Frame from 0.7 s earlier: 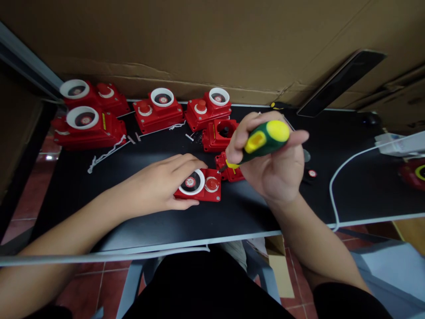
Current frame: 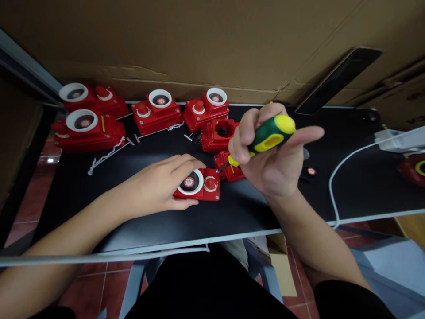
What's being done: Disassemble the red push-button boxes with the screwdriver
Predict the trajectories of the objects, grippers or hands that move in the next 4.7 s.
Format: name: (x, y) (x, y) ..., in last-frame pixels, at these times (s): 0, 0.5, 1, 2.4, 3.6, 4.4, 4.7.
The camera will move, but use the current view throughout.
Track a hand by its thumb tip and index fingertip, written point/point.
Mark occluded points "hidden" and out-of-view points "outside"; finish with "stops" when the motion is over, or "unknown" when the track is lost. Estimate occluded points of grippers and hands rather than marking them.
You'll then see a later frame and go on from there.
green and yellow screwdriver: (259, 142) (258, 137) (253, 139) (275, 151) hidden (308, 165) (272, 168)
left hand: (194, 199)/(204, 171) (194, 197)/(204, 170) (195, 198)/(204, 171) (204, 188)/(203, 188) (197, 196)/(204, 169) (197, 197)/(202, 168) (198, 193)/(201, 166)
right hand: (339, 109)/(262, 130) (306, 120)/(255, 121) (284, 114)/(245, 119) (383, 90)/(299, 136) unknown

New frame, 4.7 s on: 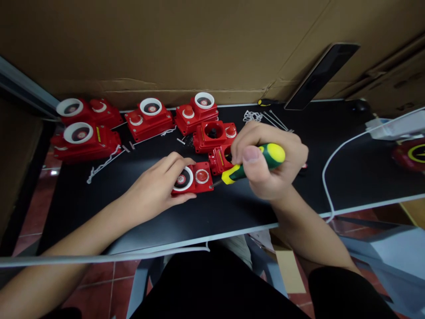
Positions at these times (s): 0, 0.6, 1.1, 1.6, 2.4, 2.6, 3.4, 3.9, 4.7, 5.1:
green and yellow screwdriver: (249, 165) (239, 162) (221, 146) (217, 158) (213, 149) (221, 147) (212, 145) (217, 137) (215, 135) (227, 142)
red box cover: (193, 179) (192, 175) (184, 168) (186, 171) (183, 168) stops
white plastic ring: (182, 178) (181, 174) (174, 168) (175, 170) (173, 166) stops
black push button with red center: (181, 179) (180, 176) (172, 169) (174, 171) (171, 168) stops
left hand: (193, 194)/(194, 168) (192, 190)/(192, 163) (186, 182)/(184, 156) (186, 184)/(187, 160) (184, 182)/(184, 156) stops
right hand: (239, 147)/(240, 167) (211, 176)/(221, 165) (198, 165)/(208, 147) (203, 186)/(200, 154) (205, 177)/(194, 150) (201, 177)/(203, 149) (205, 172)/(200, 130) (207, 166)/(201, 137) (207, 168)/(200, 129) (204, 168)/(194, 130)

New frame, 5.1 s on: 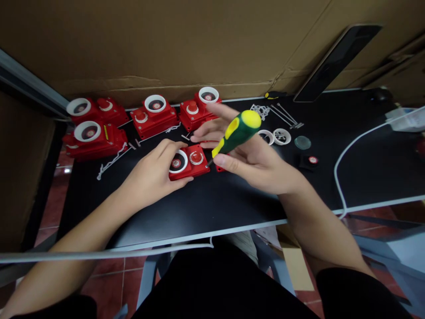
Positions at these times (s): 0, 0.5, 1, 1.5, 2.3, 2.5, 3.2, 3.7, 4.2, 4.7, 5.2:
green and yellow screwdriver: (232, 136) (226, 131) (231, 124) (210, 132) (196, 146) (284, 94) (209, 173) (298, 105) (307, 97) (284, 97) (265, 111)
left hand: (189, 176)/(188, 150) (189, 177)/(187, 149) (189, 177)/(187, 148) (188, 177)/(186, 149) (186, 177)/(186, 152) (186, 176)/(186, 151) (183, 176)/(187, 152) (189, 178)/(185, 150) (184, 175)/(183, 147) (178, 182)/(177, 155) (176, 173)/(176, 155)
right hand: (209, 163)/(198, 125) (210, 162)/(210, 126) (212, 154)/(203, 115) (208, 160)/(210, 136) (193, 171)/(193, 153) (225, 134)/(216, 119) (217, 168)/(205, 165) (273, 118)/(282, 124) (295, 111)/(297, 115) (270, 103)/(266, 101) (260, 114)/(250, 107)

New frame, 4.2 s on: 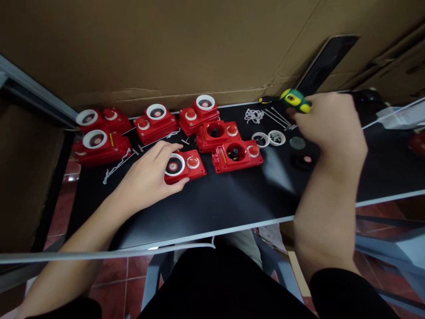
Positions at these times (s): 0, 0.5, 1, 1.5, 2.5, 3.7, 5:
green and yellow screwdriver: (297, 101) (273, 102) (259, 114) (280, 110) (237, 184) stops
red box cover: (184, 167) (184, 167) (182, 165) (174, 167) (196, 201) (192, 202) (192, 202)
white plastic ring: (174, 165) (174, 166) (170, 164) (158, 169) (186, 202) stops
black push button with red center: (173, 167) (174, 167) (171, 166) (172, 167) (173, 167) (172, 168) (189, 187)
clear round disc: hidden hidden hidden hidden (173, 166) (325, 119) (296, 142)
left hand: (184, 177)/(183, 150) (179, 184)/(177, 158) (176, 175)/(177, 158) (174, 182)/(169, 157) (187, 217)/(188, 187) (173, 181)/(168, 163) (187, 191)/(187, 174)
right hand: (287, 113)/(289, 117) (261, 108)/(257, 106) (252, 118)/(243, 112) (268, 122)/(266, 112) (253, 185)/(241, 185) (312, 129)/(315, 118) (187, 189)/(189, 181)

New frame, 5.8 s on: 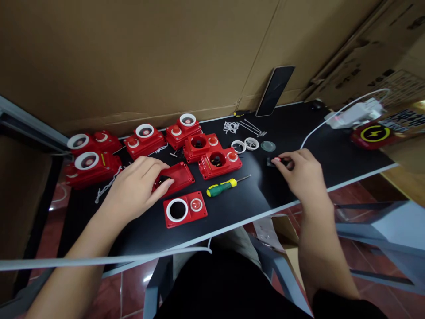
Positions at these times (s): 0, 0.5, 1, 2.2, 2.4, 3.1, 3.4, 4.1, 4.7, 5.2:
red box cover: (185, 209) (185, 209) (185, 209) (185, 209) (185, 209) (187, 209) (184, 209) (189, 213) (193, 218) (194, 217)
white plastic ring: (177, 210) (177, 210) (177, 210) (177, 210) (177, 210) (179, 211) (178, 209) (185, 211) (187, 216) (187, 217)
left hand: (170, 179)/(167, 171) (168, 178)/(165, 171) (168, 177)/(164, 171) (139, 170)/(144, 184) (141, 172)/(146, 186) (168, 204)/(171, 206) (173, 227)/(160, 218) (183, 225)/(179, 205) (186, 227)/(181, 211) (188, 227)/(180, 211)
right hand: (273, 159)/(274, 161) (283, 158)/(281, 159) (283, 159)/(282, 160) (283, 158)/(283, 157) (283, 158)/(284, 155) (213, 207)/(210, 197) (188, 220)/(186, 202) (184, 226)/(186, 206) (185, 227)/(183, 206) (187, 225)/(184, 203)

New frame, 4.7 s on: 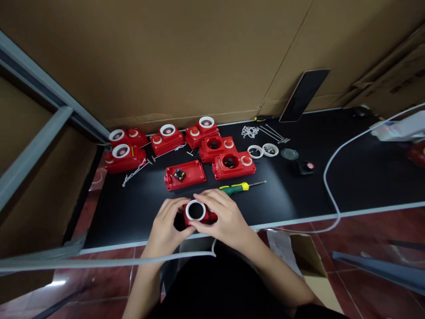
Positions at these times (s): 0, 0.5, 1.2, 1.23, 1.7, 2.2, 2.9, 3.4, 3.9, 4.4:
right hand: (192, 219)/(192, 199) (194, 217)/(193, 196) (194, 219)/(189, 197) (196, 219)/(188, 199) (197, 219)/(189, 198) (196, 219)/(192, 193) (198, 219)/(201, 183) (203, 221)/(199, 188) (203, 221)/(198, 190) (193, 218)/(193, 197)

